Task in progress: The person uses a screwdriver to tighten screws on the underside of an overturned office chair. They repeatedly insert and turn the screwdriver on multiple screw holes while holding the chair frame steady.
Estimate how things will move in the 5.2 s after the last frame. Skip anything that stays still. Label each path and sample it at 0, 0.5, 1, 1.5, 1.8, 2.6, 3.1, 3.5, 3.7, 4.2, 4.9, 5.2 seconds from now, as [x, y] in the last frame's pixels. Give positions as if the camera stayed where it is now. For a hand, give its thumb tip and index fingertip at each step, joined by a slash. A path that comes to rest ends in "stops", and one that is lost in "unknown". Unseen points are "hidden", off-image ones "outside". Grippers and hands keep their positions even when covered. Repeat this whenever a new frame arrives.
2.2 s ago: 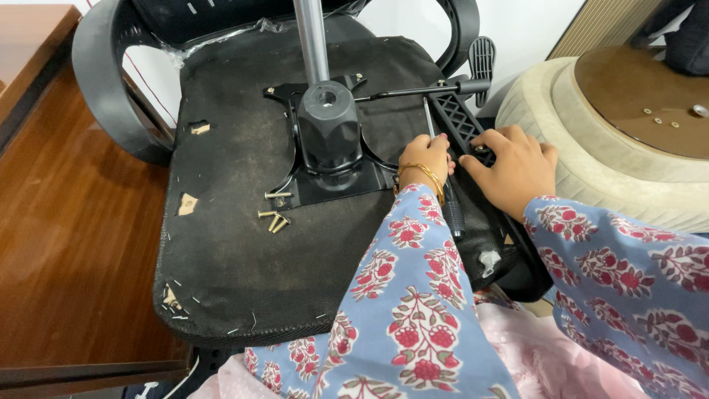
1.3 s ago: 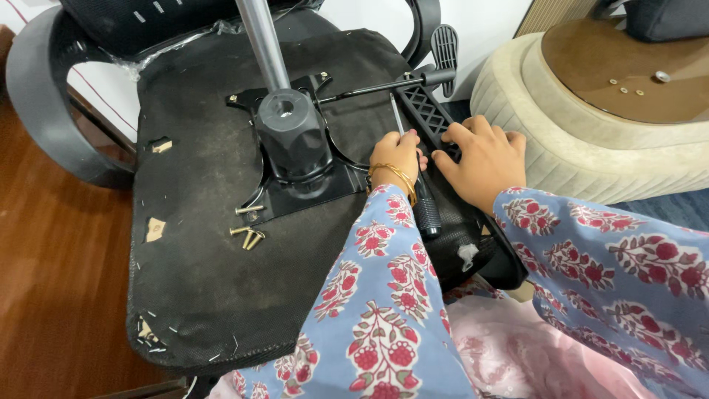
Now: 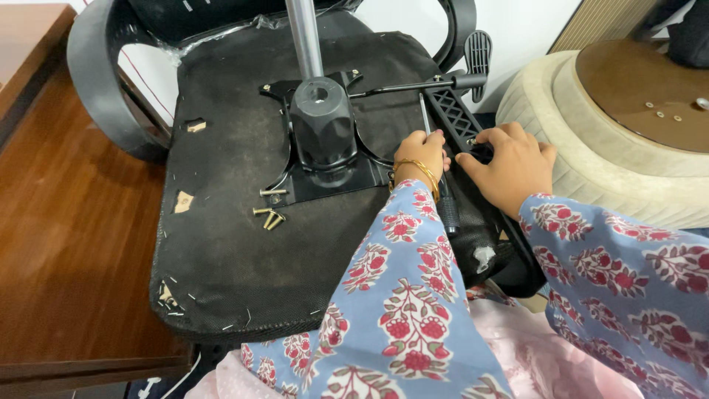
black-handled screwdriver: [443, 186] [444, 186] [441, 189] [492, 131] [553, 69] [533, 64] [532, 56] [535, 53] [536, 47] [530, 47] [526, 42] [528, 50]
left hand: [440, 130]/[443, 144] [441, 127]/[444, 144] [435, 125]/[446, 139] [454, 101]/[456, 108] [451, 103]/[448, 104] [484, 107]/[490, 97] [505, 94]/[500, 84] [523, 92]/[512, 65] [523, 82]/[503, 75] [517, 88]/[505, 66] [529, 74]/[516, 50] [518, 95]/[500, 72]
right hand: [463, 161]/[481, 145] [463, 161]/[483, 146] [466, 159]/[483, 139] [497, 156]/[502, 106] [547, 56]/[574, 50] [532, 38]/[578, 29] [533, 38]/[582, 16] [535, 41]/[554, 27] [544, 43]/[568, 16] [543, 28]/[556, 4] [536, 18]/outside [528, 16]/[564, 7]

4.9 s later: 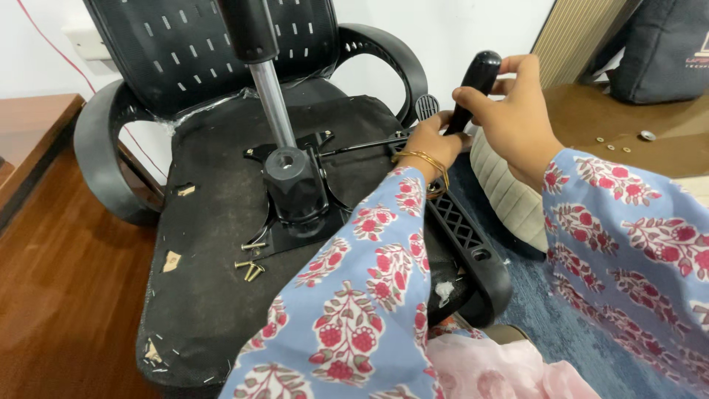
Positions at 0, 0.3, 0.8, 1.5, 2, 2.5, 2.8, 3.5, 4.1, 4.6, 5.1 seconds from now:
black-handled screwdriver: [463, 111] [466, 117] [458, 119] [469, 119] [466, 123] [471, 131] [506, 138] [462, 200] [452, 200] [457, 201] [459, 201]
left hand: [473, 134]/[460, 115] [467, 152]/[450, 133] [464, 153]/[440, 137] [472, 148]/[455, 130] [476, 159]/[447, 132] [478, 168]/[453, 149] [431, 193]/[432, 173] [430, 190]/[429, 182] [426, 191]/[423, 184] [428, 191]/[426, 171] [434, 190]/[422, 180]
right hand: [462, 96]/[495, 74] [457, 93]/[484, 86] [448, 110]/[476, 101] [470, 101]/[501, 76] [462, 107]/[499, 78] [469, 128]/[501, 94] [521, 112]/[545, 107] [461, 186]/[490, 194] [455, 187]/[483, 192] [461, 186]/[483, 193] [461, 185]/[484, 192]

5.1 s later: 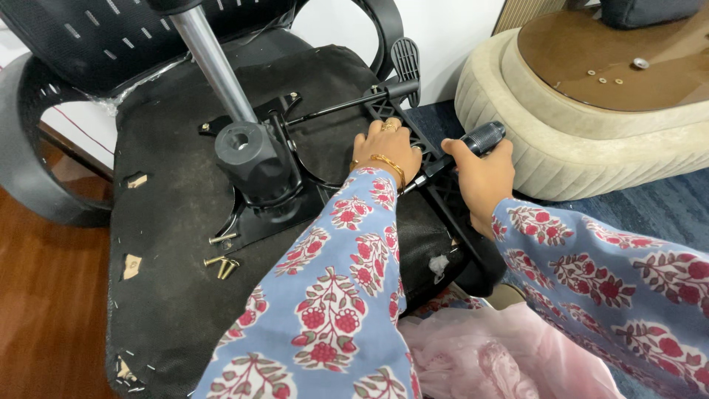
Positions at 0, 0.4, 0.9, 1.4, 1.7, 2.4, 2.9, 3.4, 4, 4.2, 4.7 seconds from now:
black-handled screwdriver: [445, 161] [447, 162] [451, 163] [451, 161] [452, 160] [463, 153] [491, 91] [478, 82] [457, 71] [450, 64] [448, 61]
brass screw: [417, 149] [417, 149] hidden hidden hidden hidden [418, 165] [408, 156] hidden hidden hidden
left hand: [417, 149]/[403, 138] [414, 153]/[408, 138] [415, 163]/[423, 150] [413, 161]/[415, 150] [414, 164]/[419, 147] [415, 161]/[417, 144] [407, 163]/[409, 138] [410, 167]/[407, 139] [454, 105]/[448, 79] [452, 91]/[442, 74] [457, 89]/[443, 63]
right hand: [447, 142]/[473, 147] [449, 142]/[477, 149] [454, 142]/[483, 146] [452, 142]/[482, 148] [453, 142]/[481, 150] [471, 133]/[500, 135] [506, 61]/[543, 40] [488, 57]/[535, 21] [455, 63]/[464, 27] [448, 65]/[449, 36] [426, 53]/[456, 15]

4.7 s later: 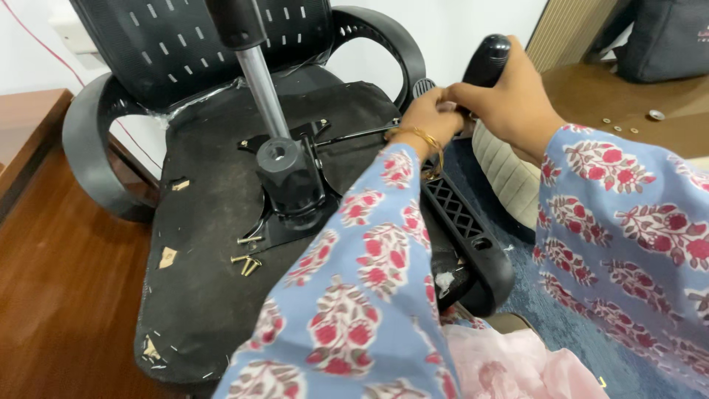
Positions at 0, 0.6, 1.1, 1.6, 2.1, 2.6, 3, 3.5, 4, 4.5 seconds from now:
black-handled screwdriver: [470, 98] [474, 96] [483, 96] [454, 101] [458, 104] [472, 131] [484, 134] [518, 155] [510, 154] [499, 126]
left hand: [476, 122]/[465, 100] [491, 122]/[462, 111] [478, 118]/[473, 97] [469, 129]/[447, 108] [473, 133]/[451, 112] [473, 150]/[453, 125] [485, 163]/[467, 135] [514, 175]/[505, 146] [512, 172]/[503, 147] [506, 146]/[495, 118]
right hand: [451, 88]/[478, 60] [458, 71]/[484, 73] [469, 97]/[502, 65] [459, 127]/[454, 85] [470, 128]/[463, 92] [494, 159]/[469, 123] [520, 161]/[478, 126] [583, 183]/[528, 140] [557, 182]/[529, 137] [512, 117]/[538, 95]

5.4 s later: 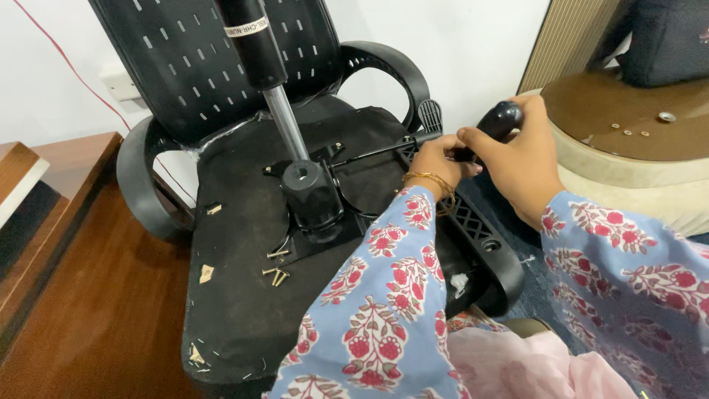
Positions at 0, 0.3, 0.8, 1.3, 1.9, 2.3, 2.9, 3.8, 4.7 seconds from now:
black-handled screwdriver: [474, 142] [471, 160] [467, 166] [468, 158] [460, 132] [464, 128] [457, 123] [458, 129] [463, 122]
left hand: [481, 169]/[475, 149] [476, 180]/[468, 160] [474, 180]/[469, 159] [472, 180]/[461, 164] [464, 163]/[450, 141] [461, 155]/[456, 135] [468, 152]/[455, 121] [466, 163]/[449, 143] [459, 154]/[447, 138]
right hand: [465, 135]/[502, 114] [468, 159]/[500, 132] [470, 171]/[492, 143] [459, 150]/[496, 139] [458, 132]/[468, 113] [468, 121]/[481, 91] [455, 117]/[486, 80] [445, 121]/[469, 107] [467, 99]/[485, 77]

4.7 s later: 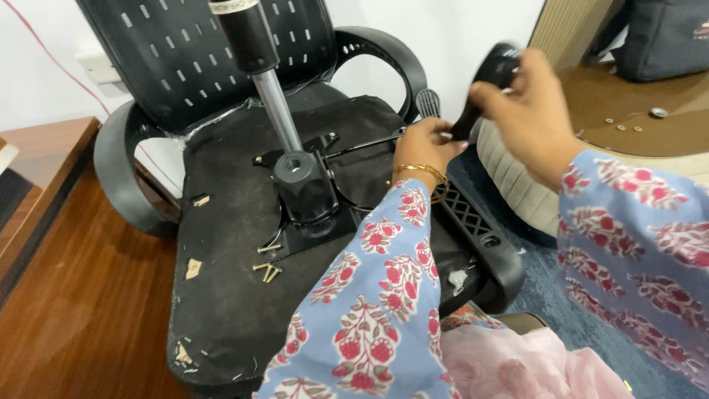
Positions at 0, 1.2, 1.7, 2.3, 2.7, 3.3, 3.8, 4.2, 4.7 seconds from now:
black-handled screwdriver: [471, 113] [395, 208] stops
left hand: [464, 147]/[452, 130] [408, 208]/[394, 226] stops
right hand: [477, 89]/[496, 65] [438, 189]/[451, 190] [436, 186]/[446, 175] [440, 185]/[449, 178] [437, 187]/[444, 180] [441, 185]/[445, 176] [447, 189]/[442, 184] [445, 195]/[440, 187] [440, 191]/[442, 187]

